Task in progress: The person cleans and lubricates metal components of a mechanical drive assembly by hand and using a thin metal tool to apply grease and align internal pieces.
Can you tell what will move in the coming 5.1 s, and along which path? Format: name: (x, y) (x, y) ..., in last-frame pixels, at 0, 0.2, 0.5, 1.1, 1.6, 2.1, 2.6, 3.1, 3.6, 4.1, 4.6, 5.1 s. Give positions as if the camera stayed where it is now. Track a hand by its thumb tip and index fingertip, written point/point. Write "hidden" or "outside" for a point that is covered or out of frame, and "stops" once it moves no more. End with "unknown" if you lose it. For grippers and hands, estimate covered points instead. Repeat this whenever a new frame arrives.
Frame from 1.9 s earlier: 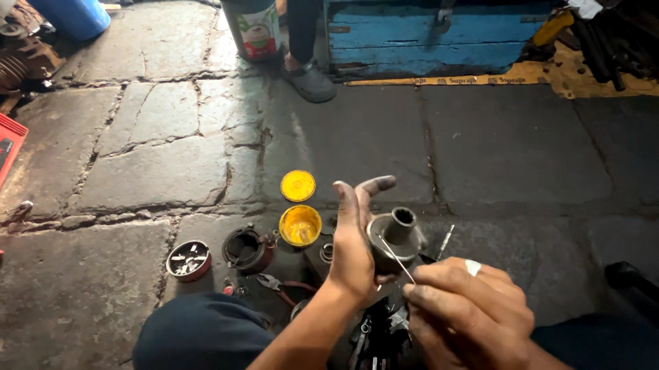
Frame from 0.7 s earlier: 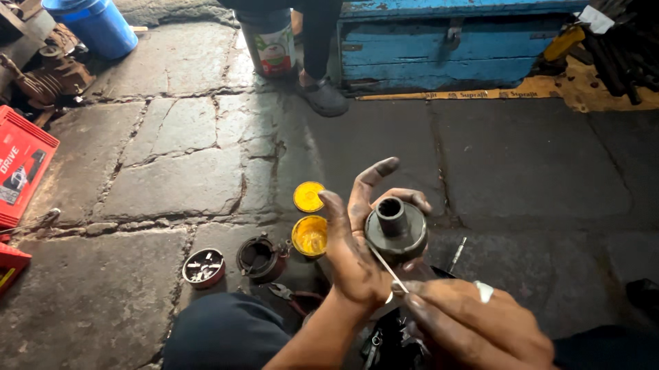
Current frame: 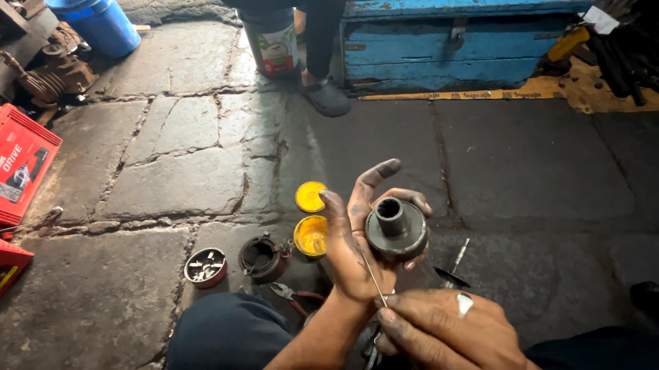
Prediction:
grey metal drive housing with splined sleeve: (395, 227) (399, 229) (397, 231) (403, 243) (411, 252) (403, 248) (405, 250) (398, 243) (330, 215) (335, 216) (341, 230) (386, 261)
thin metal rod tool: (386, 306) (390, 314) (402, 355) (412, 297) (411, 300) (406, 308) (409, 314) (424, 309) (441, 248) (441, 269) (462, 264) (511, 235)
left hand: (314, 191)/(395, 164) (320, 190)/(400, 166) (316, 188)/(398, 166) (324, 193)/(406, 171) (332, 201)/(414, 175) (320, 201)/(405, 172) (322, 200)/(408, 173) (317, 196)/(399, 168) (257, 187)/(323, 158) (269, 182)/(329, 163) (276, 186)/(336, 169) (331, 207)/(390, 191)
right hand: (395, 341)/(385, 316) (394, 345)/(393, 320) (410, 359)/(403, 326) (418, 320)/(425, 312) (408, 322)/(410, 303) (408, 330)/(410, 311) (406, 332)/(410, 315) (425, 326)/(430, 312) (431, 249)/(435, 244) (436, 268)/(438, 267) (454, 262)/(456, 261) (508, 238)/(510, 226)

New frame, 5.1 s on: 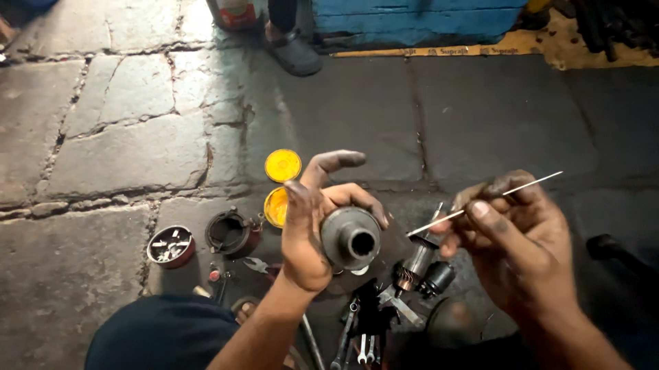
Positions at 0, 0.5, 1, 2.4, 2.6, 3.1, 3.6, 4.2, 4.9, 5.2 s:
grey metal drive housing with splined sleeve: (351, 237) (374, 244) (378, 243) (375, 258) (373, 254) (359, 237) (362, 241) (369, 250) (363, 240) (370, 250)
thin metal rod tool: (484, 203) (492, 239) (477, 235) (450, 211) (445, 211) (433, 218) (453, 240) (457, 234) (452, 295) (417, 313)
left hand: (285, 182)/(356, 158) (339, 172)/(384, 175) (343, 171)/(383, 177) (344, 178)/(396, 188) (332, 175)/(386, 177) (293, 183)/(349, 168) (293, 186)/(352, 167) (306, 183)/(370, 167) (295, 179)/(364, 166) (308, 178)/(383, 178)
right hand: (481, 207)/(484, 194) (458, 241)/(471, 229) (444, 238)/(452, 237) (437, 229)/(443, 217) (427, 227)/(436, 217) (421, 230)/(428, 221) (417, 257)/(416, 250) (421, 262)/(415, 265) (400, 285)/(394, 277) (407, 312)/(396, 292)

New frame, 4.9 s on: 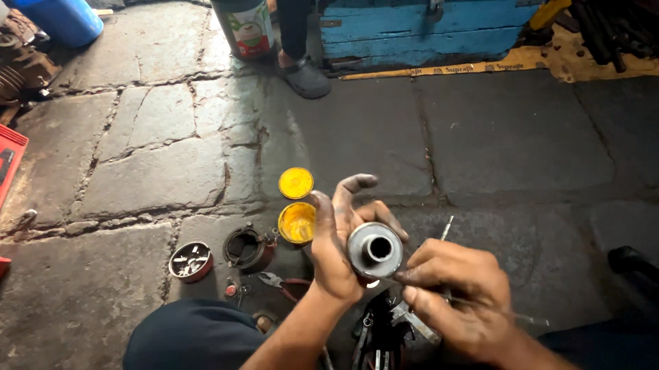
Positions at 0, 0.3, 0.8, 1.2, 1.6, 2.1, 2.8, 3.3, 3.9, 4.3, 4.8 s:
grey metal drive housing with splined sleeve: (375, 250) (382, 260) (378, 255) (380, 250) (376, 244) (377, 241) (368, 236) (378, 240) (362, 235) (334, 231) (339, 223)
thin metal rod tool: (463, 301) (429, 318) (415, 330) (420, 313) (417, 307) (398, 300) (399, 292) (411, 278) (419, 282) (441, 259) (379, 242)
left hand: (310, 193)/(374, 180) (322, 192)/(393, 190) (318, 191)/(388, 186) (314, 200)/(375, 181) (308, 204)/(356, 180) (315, 227)/(344, 193) (304, 220)/(336, 188) (337, 239)/(342, 192) (303, 217)/(325, 187) (266, 209)/(299, 189) (272, 197)/(304, 182)
right hand: (412, 293)/(407, 285) (420, 318)/(408, 298) (415, 336)/(411, 309) (413, 315)/(418, 310) (417, 311)/(417, 308) (395, 301)/(398, 299) (402, 299)/(403, 297) (414, 281)/(408, 288) (424, 288)/(408, 291) (440, 262)/(432, 273) (370, 238)/(377, 241)

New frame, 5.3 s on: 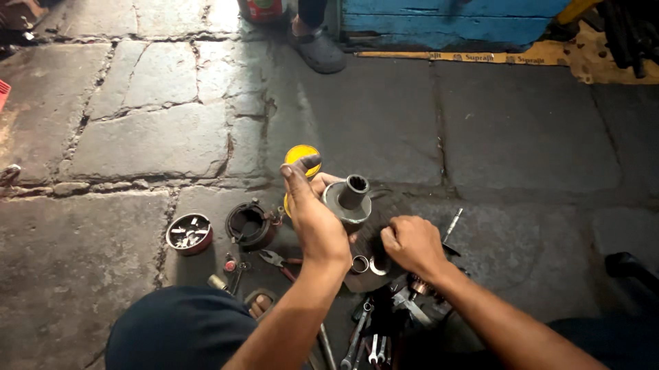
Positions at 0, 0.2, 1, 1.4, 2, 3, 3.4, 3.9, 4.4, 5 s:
grey metal drive housing with splined sleeve: (348, 202) (348, 202) (368, 219) (379, 215) (390, 188) (426, 186) (427, 190) (412, 189) (416, 198) (425, 215)
thin metal rod tool: (393, 230) (397, 232) (411, 242) (469, 212) outside (553, 143) (566, 149) (540, 172) (544, 204) (535, 190)
left hand: (282, 169)/(317, 157) (283, 168)/(322, 158) (298, 179)/(342, 168) (327, 170)/(362, 167) (451, 238)/(412, 166) (472, 209)/(444, 141) (471, 218)/(420, 140) (455, 216)/(426, 145) (462, 224)/(433, 154) (464, 258)/(448, 181)
right hand: (388, 229)/(395, 236) (388, 238)/(397, 243) (405, 242)/(404, 233) (458, 216)/(457, 191) outside/(646, 81) (508, 156)/(505, 152) (517, 159)/(498, 152) (480, 170)/(468, 157) (476, 186)/(468, 168) (465, 197)/(454, 183)

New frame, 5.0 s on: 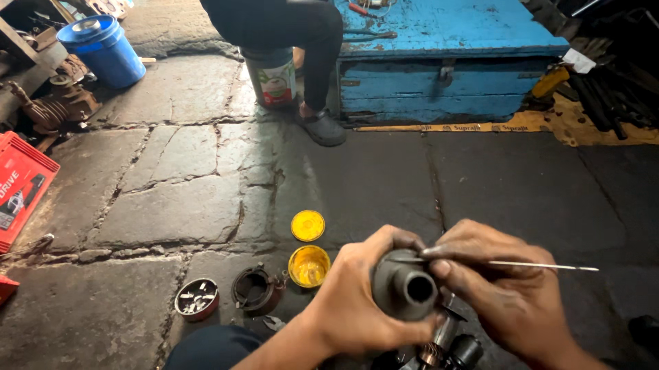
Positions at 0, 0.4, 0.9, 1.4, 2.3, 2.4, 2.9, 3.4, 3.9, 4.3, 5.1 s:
grey metal drive housing with splined sleeve: (405, 285) (394, 249) (392, 251) (400, 266) (408, 305) (412, 314) (406, 269) (401, 259) (405, 262) (414, 297) (384, 250)
thin metal rod tool: (494, 263) (473, 230) (481, 235) (490, 240) (498, 259) (495, 259) (505, 259) (501, 265) (509, 271) (522, 269) (481, 251)
left hand: (439, 324)/(423, 255) (420, 280)/(407, 227) (423, 282)/(403, 226) (425, 309)/(416, 240) (428, 355)/(422, 287) (427, 361)/(422, 296) (433, 307)/(419, 243) (431, 298)/(414, 235) (432, 306)/(419, 238) (434, 346)/(429, 278) (397, 253)/(372, 210)
right hand: (439, 269)/(428, 257) (425, 236)/(413, 229) (426, 235)/(415, 228) (427, 249)/(416, 239) (426, 280)/(416, 267) (425, 287)/(414, 272) (435, 247)/(424, 233) (431, 245)/(425, 229) (432, 249)/(427, 232) (433, 270)/(423, 251) (413, 275)/(405, 268)

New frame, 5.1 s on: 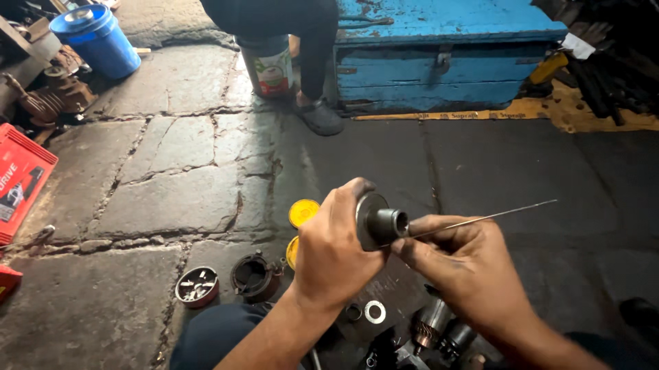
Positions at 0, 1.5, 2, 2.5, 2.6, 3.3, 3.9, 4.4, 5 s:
grey metal drive housing with splined sleeve: (378, 222) (376, 217) (379, 220) (377, 221) (372, 215) (379, 219) (375, 218) (321, 183) (312, 180)
thin metal rod tool: (471, 222) (439, 235) (450, 227) (467, 216) (488, 217) (519, 237) (515, 244) (482, 254) (395, 262)
left hand: (391, 225)/(366, 182) (369, 226)/(356, 192) (373, 233)/(360, 191) (402, 240)/(368, 212) (410, 235)/(384, 223) (413, 249)/(396, 212) (406, 237)/(378, 198) (354, 179)/(338, 180) (346, 175)/(327, 178)
right hand: (406, 247)/(399, 241) (391, 233)/(395, 245) (396, 237)/(394, 244) (415, 219)/(402, 214) (437, 214)/(413, 209) (482, 231)/(456, 213) (473, 236)/(448, 221) (448, 229)/(434, 218) (376, 254)/(372, 241)

